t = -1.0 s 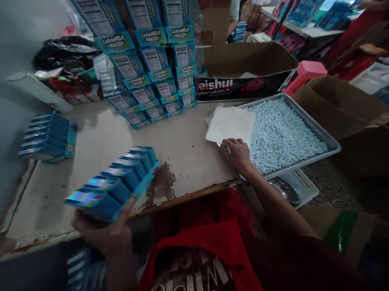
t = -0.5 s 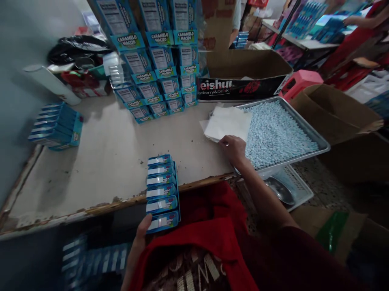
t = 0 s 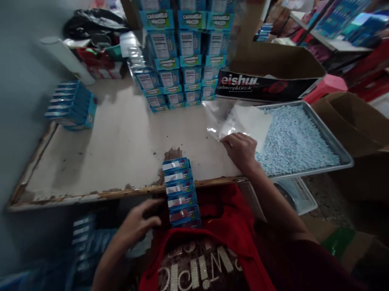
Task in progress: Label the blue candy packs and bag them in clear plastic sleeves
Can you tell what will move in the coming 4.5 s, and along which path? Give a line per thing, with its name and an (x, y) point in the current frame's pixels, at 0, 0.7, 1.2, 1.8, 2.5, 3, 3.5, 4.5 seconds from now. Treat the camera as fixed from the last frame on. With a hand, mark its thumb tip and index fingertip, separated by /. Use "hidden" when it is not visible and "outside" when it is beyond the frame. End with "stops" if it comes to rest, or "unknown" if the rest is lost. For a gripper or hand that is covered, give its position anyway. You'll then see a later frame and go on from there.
clear plastic sleeve: (222, 120) (177, 145) (177, 138) (171, 138) (167, 136) (166, 147) (173, 153) (171, 164)
left hand: (165, 216)/(166, 202) (165, 142)/(166, 145) (166, 153)/(166, 160) (158, 159)/(164, 157) (153, 162)/(156, 166) (161, 171)/(157, 173) (163, 183)/(164, 185) (163, 197)/(165, 197)
right hand: (223, 138)/(221, 142) (183, 148)/(184, 141) (189, 150)/(188, 153) (187, 152)/(185, 154) (187, 156)/(183, 158) (191, 167)/(185, 165) (193, 177)/(187, 178) (202, 180)/(199, 183)

